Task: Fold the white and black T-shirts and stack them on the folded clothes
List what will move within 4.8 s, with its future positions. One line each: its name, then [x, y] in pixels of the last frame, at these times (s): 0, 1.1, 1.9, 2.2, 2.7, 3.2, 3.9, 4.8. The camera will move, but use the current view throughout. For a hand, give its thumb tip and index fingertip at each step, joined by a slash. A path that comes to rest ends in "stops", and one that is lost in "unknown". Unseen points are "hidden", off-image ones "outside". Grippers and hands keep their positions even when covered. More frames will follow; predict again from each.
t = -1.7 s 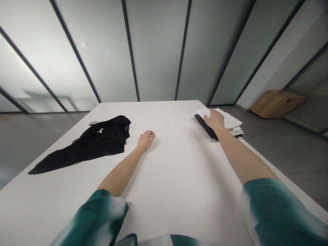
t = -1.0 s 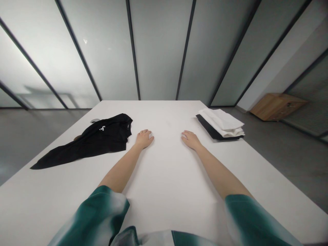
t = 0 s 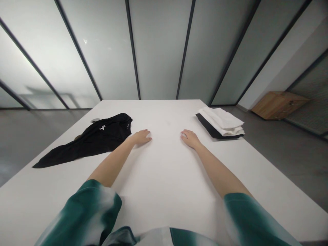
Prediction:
black T-shirt with white lettering: [96, 138] [157, 138] [149, 141] [149, 144] [153, 144] [156, 141] [161, 142] [163, 143]
left hand: [150, 138]/[149, 132] [165, 131]/[165, 129] [127, 125]/[128, 126] [134, 126]/[133, 122] [147, 131]/[144, 126] [150, 130]/[146, 121] [142, 131]/[141, 133] [155, 138]/[162, 136]
right hand: [182, 136]/[181, 133] [183, 134]/[181, 131] [175, 142]/[177, 140] [173, 141]/[175, 143] [175, 132]/[175, 131] [173, 99]/[175, 88] [183, 139]/[184, 134] [171, 131]/[172, 129]

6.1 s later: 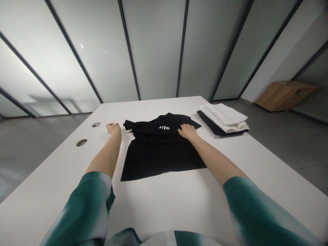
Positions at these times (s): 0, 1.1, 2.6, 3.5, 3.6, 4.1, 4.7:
black T-shirt with white lettering: [162, 143] [166, 146] [164, 152] [164, 148] [163, 143] [162, 139] [162, 140]
left hand: [114, 126]/[112, 122] [150, 128]/[151, 126] [152, 129]/[151, 129] [144, 110]/[145, 112] [147, 107]/[145, 103] [149, 134]/[144, 128] [142, 128]/[136, 124]
right hand: [179, 129]/[180, 127] [179, 128]/[179, 125] [179, 123]/[178, 122] [180, 110]/[179, 110] [176, 106]/[176, 100] [176, 134]/[177, 127] unknown

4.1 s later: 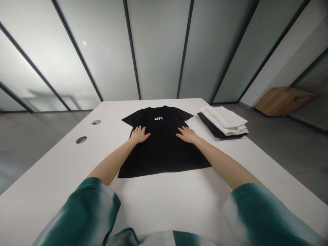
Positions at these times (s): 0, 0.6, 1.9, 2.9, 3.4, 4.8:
black T-shirt with white lettering: [162, 139] [162, 140] [163, 142] [162, 143] [161, 143] [163, 150]
left hand: [150, 133]/[144, 127] [143, 127]/[136, 123] [153, 134]/[147, 127] [147, 139]/[143, 132] [147, 138]/[143, 132] [154, 135]/[150, 133]

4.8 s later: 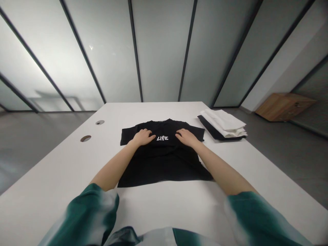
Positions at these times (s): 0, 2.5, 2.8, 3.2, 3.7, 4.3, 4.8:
left hand: [155, 136]/[151, 134] [157, 137]/[154, 133] [157, 137]/[154, 133] [157, 137]/[154, 132] [157, 138]/[154, 133] [159, 138]/[159, 133] [163, 141]/[167, 136]
right hand: [175, 135]/[176, 133] [197, 122]/[196, 122] [200, 123]/[199, 124] [171, 125]/[172, 126] [177, 129]/[175, 129] [189, 139]/[190, 140] [173, 142]/[174, 135]

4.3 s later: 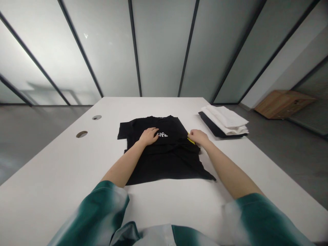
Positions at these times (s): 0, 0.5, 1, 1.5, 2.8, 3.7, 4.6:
left hand: [158, 135]/[158, 130] [163, 138]/[166, 133] [164, 137]/[168, 131] [167, 131]/[165, 129] [127, 128]/[117, 127] [120, 127]/[121, 123] [163, 136]/[165, 130]
right hand: [189, 136]/[190, 137] [172, 139]/[173, 132] [176, 135]/[174, 132] [173, 138]/[175, 131] [175, 135]/[176, 132] stops

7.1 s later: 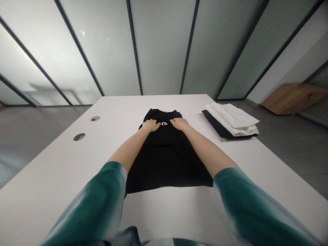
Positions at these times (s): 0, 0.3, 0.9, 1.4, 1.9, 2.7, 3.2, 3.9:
black T-shirt with white lettering: [165, 146] [165, 149] [164, 153] [163, 139] [163, 138] [163, 135] stops
left hand: [160, 123]/[156, 122] [150, 124]/[149, 122] [148, 112]/[146, 112] [148, 128]/[145, 121] [134, 144]/[132, 134] [122, 154]/[130, 143] [127, 149]/[132, 142] [132, 157]/[140, 150]
right hand: [171, 121]/[172, 123] [180, 121]/[181, 119] [180, 112]/[181, 113] [181, 126]/[181, 121] [195, 145]/[197, 138] [208, 151]/[198, 141] [203, 148]/[196, 142] [196, 151]/[189, 150]

